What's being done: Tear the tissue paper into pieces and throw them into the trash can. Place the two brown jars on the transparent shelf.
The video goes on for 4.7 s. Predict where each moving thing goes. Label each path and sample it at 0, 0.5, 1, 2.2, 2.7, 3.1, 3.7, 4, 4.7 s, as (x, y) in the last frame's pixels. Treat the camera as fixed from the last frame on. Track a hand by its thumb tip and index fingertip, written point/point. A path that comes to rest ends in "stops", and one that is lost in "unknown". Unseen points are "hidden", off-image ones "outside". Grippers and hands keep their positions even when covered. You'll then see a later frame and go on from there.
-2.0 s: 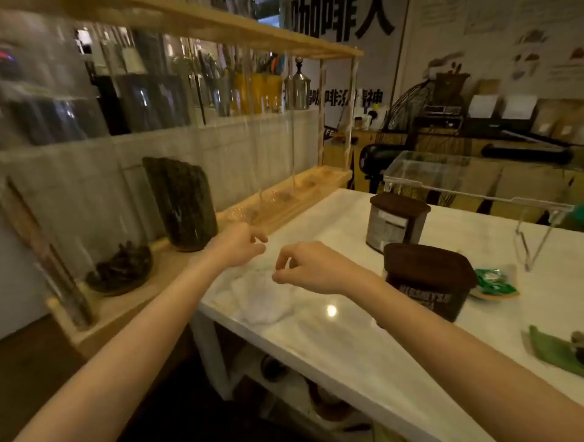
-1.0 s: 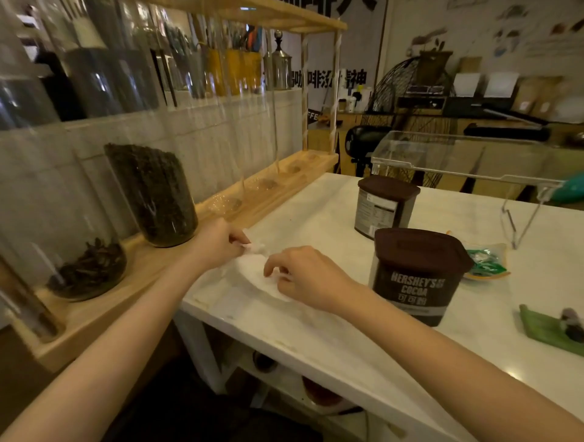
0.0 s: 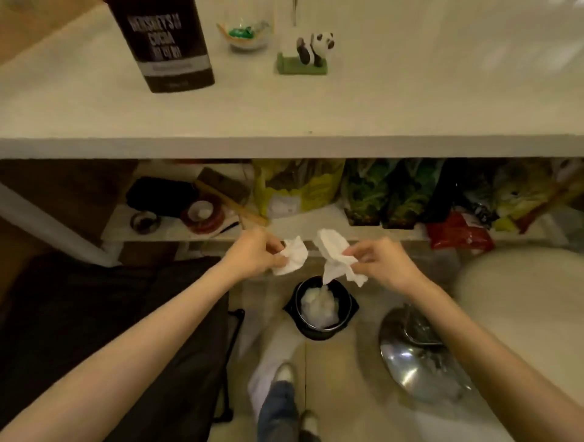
white tissue paper: (336, 256) (335, 303) (322, 304) (321, 296) hidden hidden hidden hidden hidden
brown Hershey's cocoa jar: (164, 41) (164, 41) (164, 41) (164, 41) (164, 41) (168, 42) outside outside outside
left hand: (289, 260)/(285, 263) (305, 300)/(307, 298) (313, 311)/(313, 309) (292, 131)/(291, 108) (143, 80)/(102, 25) (147, 65)/(147, 21) outside outside outside
right hand: (352, 270)/(343, 255) (345, 316)/(342, 311) (332, 316)/(333, 309) (320, 149)/(317, 133) (201, 59)/(207, 25) (185, 52)/(181, 15) outside outside outside

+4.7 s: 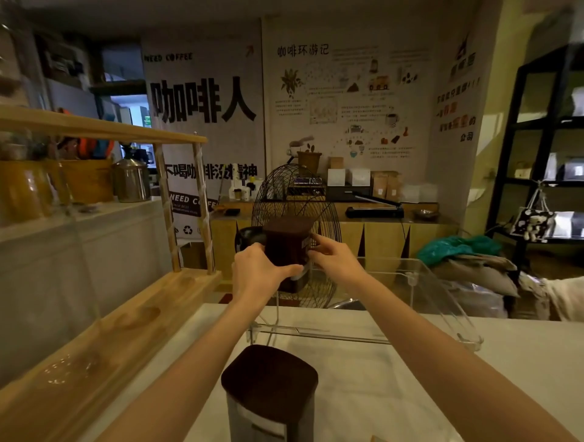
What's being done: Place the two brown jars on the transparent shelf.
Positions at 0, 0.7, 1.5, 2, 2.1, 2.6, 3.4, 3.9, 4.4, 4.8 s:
brown cocoa jar with barcode label: (270, 401) (270, 401) (270, 401) (267, 427) (266, 422) (319, 288) (339, 266) (330, 256) (328, 252) (331, 250)
left hand: (303, 263)/(274, 252) (301, 268)/(264, 249) outside/(226, 361) outside/(242, 361) (289, 439)/(246, 351) (344, 277)/(304, 222) (338, 254)/(334, 240) (327, 240)/(319, 239) (327, 238)/(315, 245) (334, 247)/(311, 232)
right hand: (308, 252)/(308, 231) (305, 277)/(300, 262) outside/(307, 372) outside/(291, 387) outside/(289, 377) (312, 297)/(332, 235) (343, 278)/(354, 239) (337, 265)/(347, 253) (339, 278)/(339, 246) (359, 289)/(356, 274)

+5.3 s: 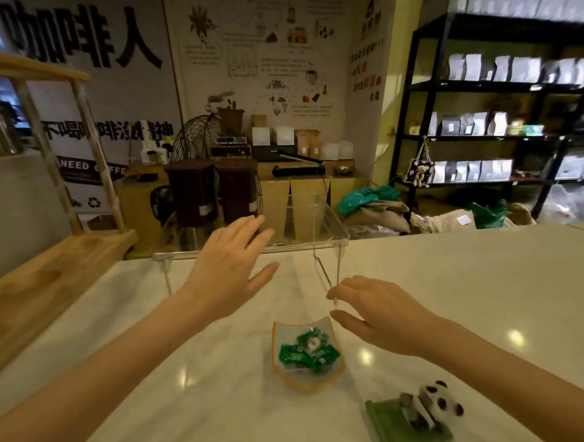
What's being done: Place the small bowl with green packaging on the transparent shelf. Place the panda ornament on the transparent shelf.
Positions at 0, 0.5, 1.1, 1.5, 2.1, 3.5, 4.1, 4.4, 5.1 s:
small bowl with green packets: (308, 354) (307, 350) (308, 310) (313, 207) (304, 198) stops
panda ornament on green base: (419, 414) (419, 414) (419, 414) (419, 414) (419, 414) (419, 414) (419, 414) (404, 404) (381, 314)
left hand: (279, 263)/(266, 235) (307, 375)/(291, 328) (298, 348)/(298, 307) (304, 213)/(295, 197) (301, 204)/(295, 198) (330, 215)/(322, 186) (412, 437)/(398, 352) outside/(402, 397) (370, 341)/(371, 311)
right hand: (326, 307)/(317, 289) (323, 324)/(320, 322) (324, 278)/(322, 290) (324, 190)/(323, 193) (320, 185)/(316, 185) (367, 268)/(361, 229) (434, 437)/(402, 366) (435, 427)/(404, 374) (402, 327)/(390, 295)

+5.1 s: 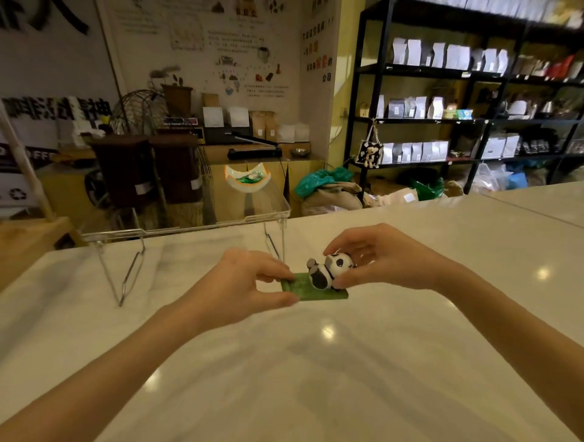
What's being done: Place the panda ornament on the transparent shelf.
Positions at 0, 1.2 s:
panda ornament on green base: (320, 277) (258, 192)
left hand: (302, 296)/(305, 272) (244, 200)/(242, 192)
right hand: (330, 281)/(321, 256) (262, 189)/(265, 171)

